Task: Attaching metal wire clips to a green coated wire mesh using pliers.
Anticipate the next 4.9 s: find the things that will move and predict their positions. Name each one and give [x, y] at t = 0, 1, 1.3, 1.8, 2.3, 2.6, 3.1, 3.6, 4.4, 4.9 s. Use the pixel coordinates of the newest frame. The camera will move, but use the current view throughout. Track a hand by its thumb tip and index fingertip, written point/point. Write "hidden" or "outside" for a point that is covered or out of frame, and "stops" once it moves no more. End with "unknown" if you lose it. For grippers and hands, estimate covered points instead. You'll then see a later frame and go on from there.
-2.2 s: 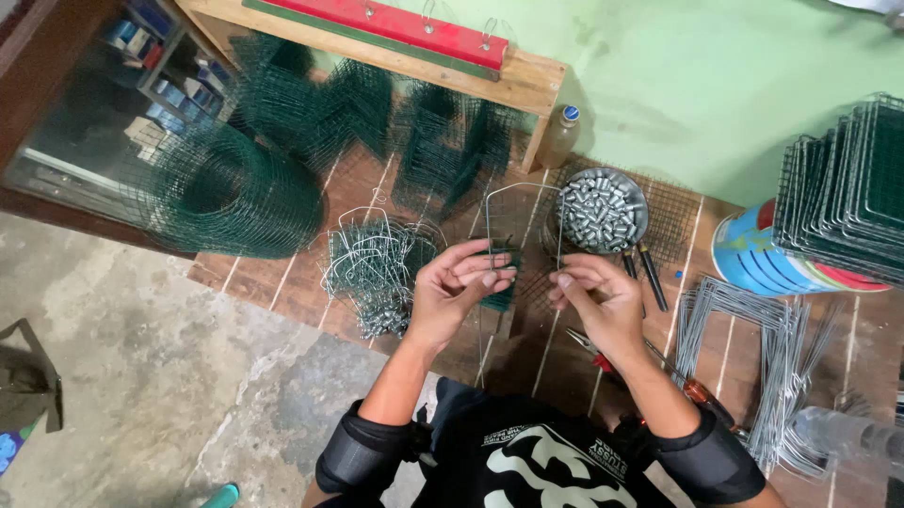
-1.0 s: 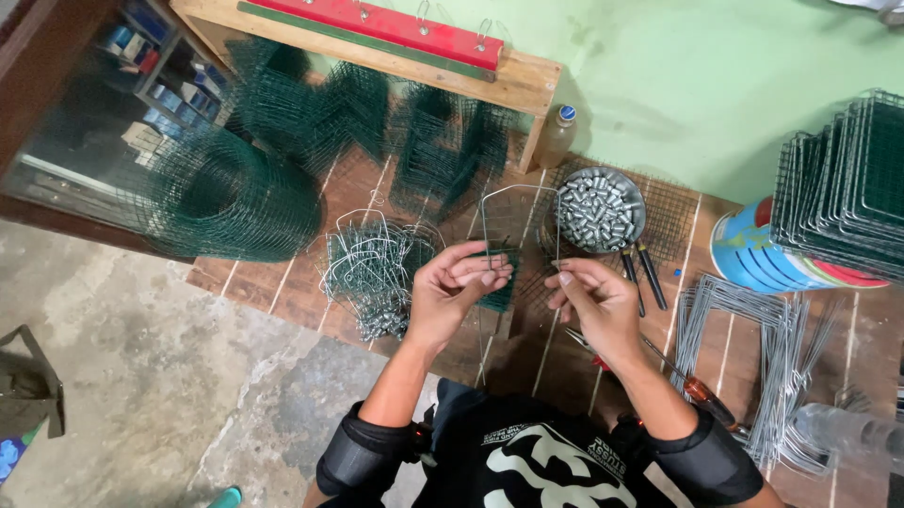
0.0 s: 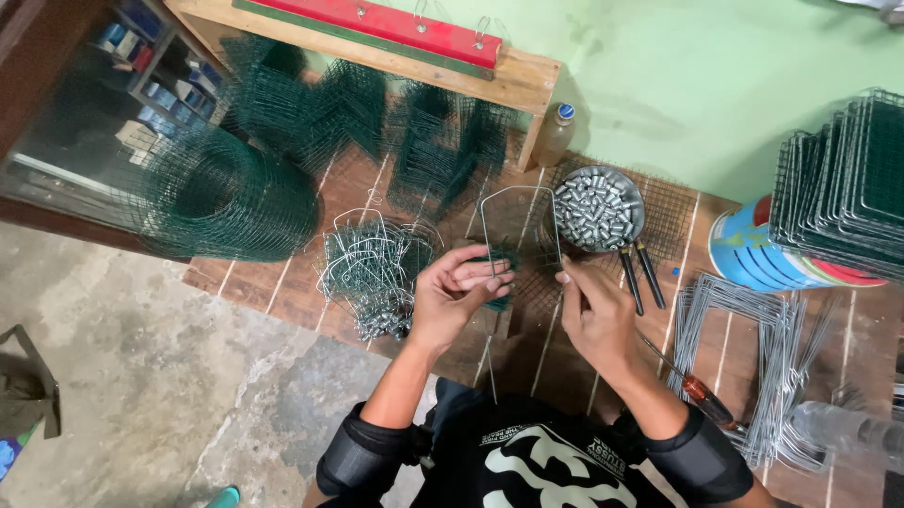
bent wire frame with small green mesh piece: [521, 240] [525, 245] [530, 245] [526, 245] [526, 245] [533, 247] [539, 252] [542, 254] [542, 249] [543, 246]
left hand: [494, 282]/[489, 250] [495, 285]/[492, 252] [501, 290]/[500, 258] [496, 289]/[496, 255] [496, 289]/[495, 255] [502, 292]/[502, 260] [504, 294]/[506, 265] [507, 297]/[509, 267] [492, 283]/[499, 261] [496, 281]/[498, 271]
right hand: [571, 277]/[566, 258] [571, 276]/[563, 278] [567, 270]/[569, 268] [576, 272]/[569, 274] [568, 276]/[573, 275] [568, 274]/[574, 278] [578, 279]/[579, 287] [576, 282]/[581, 286] [576, 287]/[570, 281] [575, 289]/[567, 282]

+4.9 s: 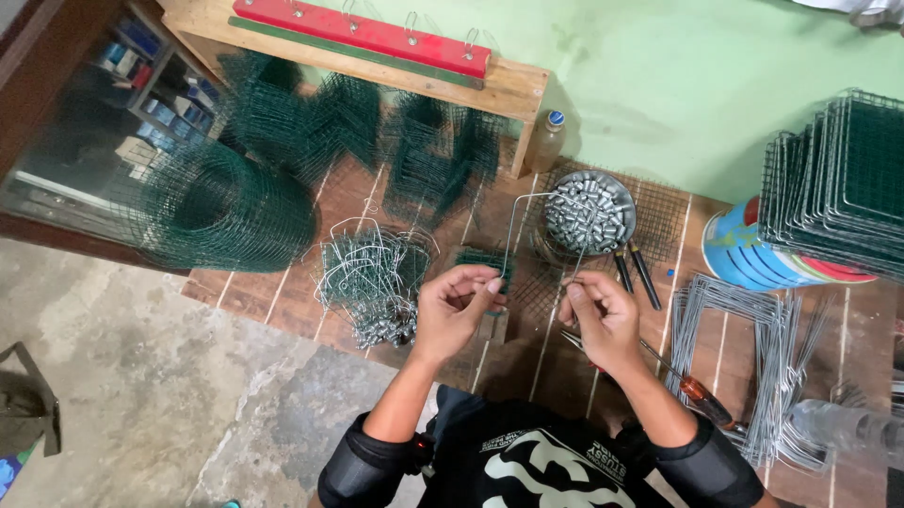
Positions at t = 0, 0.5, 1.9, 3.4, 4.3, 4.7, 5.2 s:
bent wire frame with small green mesh piece: [541, 250] [542, 253] [547, 262] [547, 265] [578, 263] [568, 259] [553, 264]
left hand: [495, 285]/[496, 276] [495, 284]/[499, 276] [500, 279]/[505, 276] [507, 280]/[518, 263] [525, 269]/[513, 246] [566, 305]/[576, 272] [579, 300]/[586, 288]
right hand: [574, 291]/[566, 285] [573, 298]/[566, 292] [568, 305]/[568, 299] [578, 309]/[573, 308] [636, 269]/[634, 261] [632, 278]/[625, 271] [614, 283]/[608, 277]

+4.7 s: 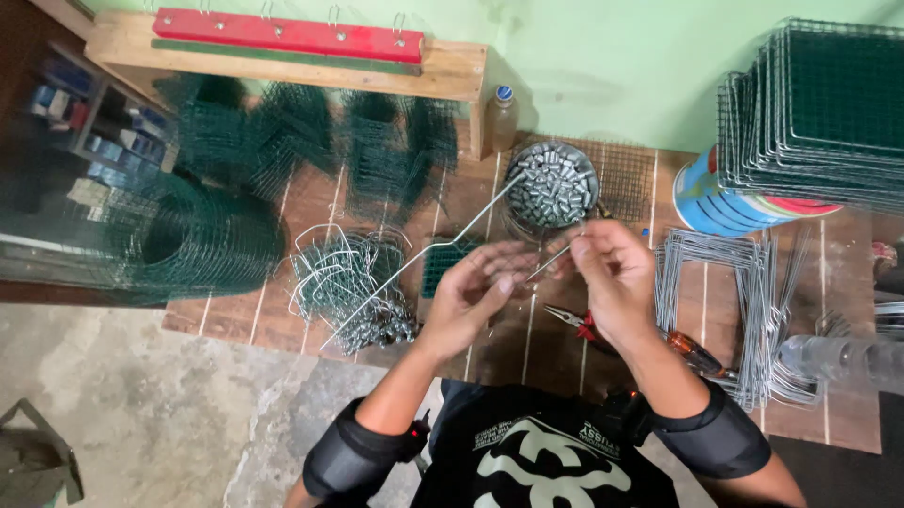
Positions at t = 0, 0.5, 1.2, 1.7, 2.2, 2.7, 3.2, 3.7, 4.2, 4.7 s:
bent wire frame with small green mesh piece: [511, 233] [499, 240] [498, 242] [497, 241] [496, 240] [490, 242] [461, 235] [426, 226] [410, 210] [420, 211]
red-handled needle-nose pliers: [585, 326] [585, 326] [585, 326] [585, 326] [585, 326] [585, 326] [585, 326] [576, 334] [580, 323] [589, 273]
left hand: [513, 280]/[519, 245] [528, 272]/[534, 259] [523, 275]/[524, 257] [520, 277]/[521, 260] [526, 277]/[526, 259] [528, 273]/[527, 259] [495, 263]/[495, 245] [462, 246]/[458, 230] [452, 228]/[444, 209] [461, 230]/[457, 208]
right hand: [578, 241]/[572, 236] [562, 249]/[557, 244] [557, 260]/[552, 256] [557, 275]/[551, 263] [552, 271]/[556, 260] [553, 256]/[554, 252] [556, 295]/[560, 288] [582, 351]/[593, 333] [586, 338]/[598, 323] [599, 270]/[617, 252]

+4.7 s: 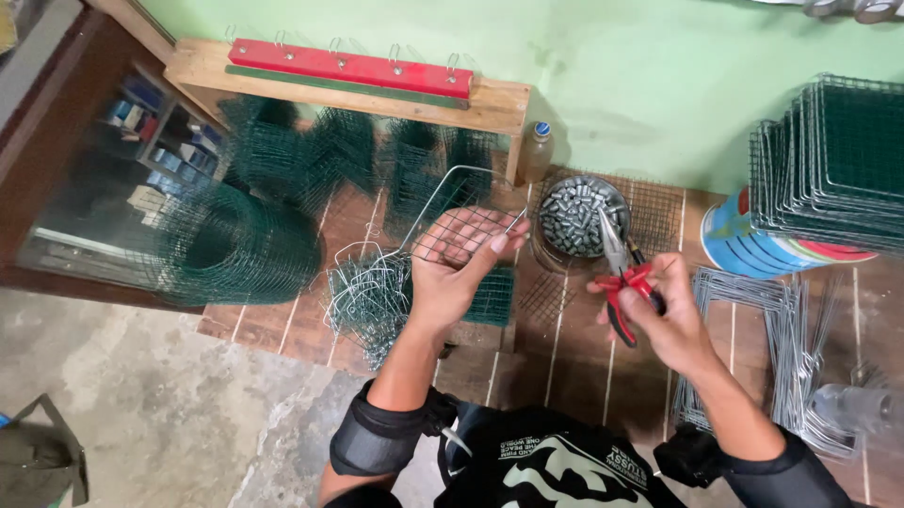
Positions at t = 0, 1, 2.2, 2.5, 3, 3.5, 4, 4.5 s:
bent wire frame with small green mesh piece: [463, 219] [482, 207] [493, 232] [495, 220] [510, 260] [502, 236] [512, 246] [513, 245]
red-handled needle-nose pliers: [626, 279] [619, 245] [621, 241] [620, 243] [618, 256] [625, 239] [628, 239] [622, 243]
left hand: [501, 239]/[498, 219] [520, 224]/[519, 205] [536, 228]/[539, 213] [536, 237]/[536, 219] [537, 235]/[543, 217] [541, 258]/[544, 243] [545, 286]/[547, 263] [543, 289]/[545, 261]
right hand: [625, 292]/[643, 276] [590, 271]/[605, 261] [590, 281]/[610, 272] [587, 285]/[615, 284] [591, 289]/[609, 290] [588, 273]/[618, 262] [622, 262]/[632, 255] [605, 272]/[623, 256]

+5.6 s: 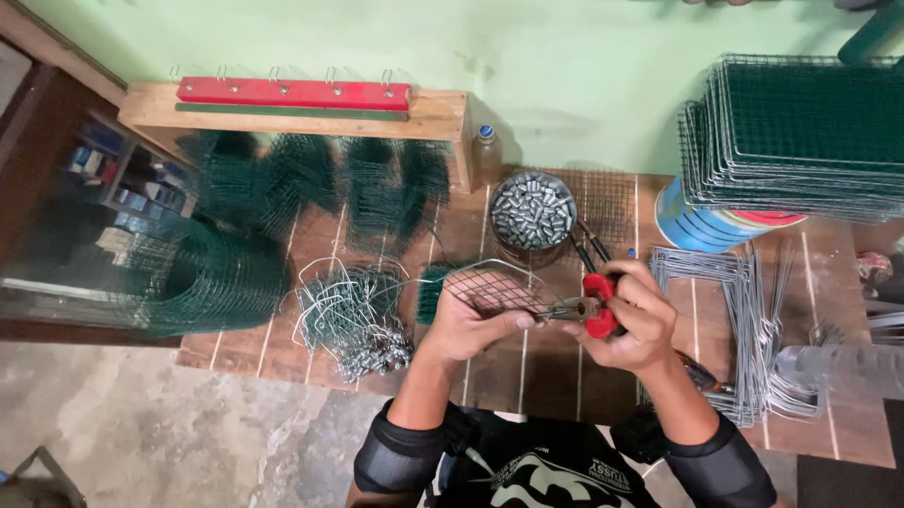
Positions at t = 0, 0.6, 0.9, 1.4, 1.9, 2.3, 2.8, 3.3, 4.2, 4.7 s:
bent wire frame with small green mesh piece: [490, 286] [531, 315] [525, 319] [492, 302] [472, 296] [489, 271] [481, 270] [457, 276] [453, 241] [475, 227]
red-handled needle-nose pliers: [596, 306] [637, 313] [634, 319] [593, 317] [569, 313] [587, 309] [583, 296] [553, 294] [546, 274] [571, 262]
left hand: [528, 321]/[530, 306] [573, 338]/[569, 322] [572, 339]/[568, 327] [531, 316]/[528, 304] [507, 307]/[504, 294] [524, 284]/[531, 276] [514, 284]/[520, 268] [484, 271]/[481, 258] [453, 271]/[419, 262] [480, 276]/[465, 225]
right hand: [564, 321]/[598, 305] [625, 311]/[642, 312] [613, 315]/[635, 316] [561, 319]/[592, 317] [539, 318]/[562, 308] [564, 313]/[582, 313] [558, 301]/[578, 295] [532, 306]/[551, 302] [525, 283]/[544, 288] [551, 271]/[571, 280]

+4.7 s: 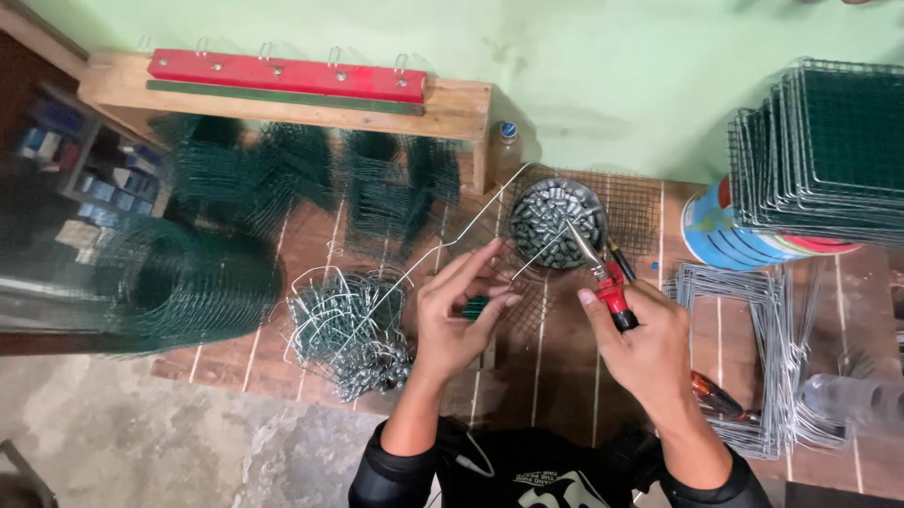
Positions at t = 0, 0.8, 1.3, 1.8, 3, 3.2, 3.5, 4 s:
bent wire frame with small green mesh piece: [506, 240] [534, 221] [495, 267] [524, 222] [566, 260] [564, 254] [564, 251] [570, 258]
red-handled needle-nose pliers: [610, 286] [586, 319] [578, 321] [577, 312] [598, 318] stops
left hand: [509, 297]/[499, 240] [530, 284]/[516, 221] [513, 289]/[531, 243] [520, 287]/[501, 223] [539, 352]/[540, 258] [543, 339]/[533, 251] [545, 334]/[528, 252] [551, 323]/[536, 263]
right hand: [587, 295]/[608, 305] [572, 339]/[589, 337] [565, 337]/[583, 345] [558, 339]/[576, 326] [575, 315]/[598, 305] [565, 316]/[594, 311] [559, 321]/[591, 316] [565, 326]/[589, 312]

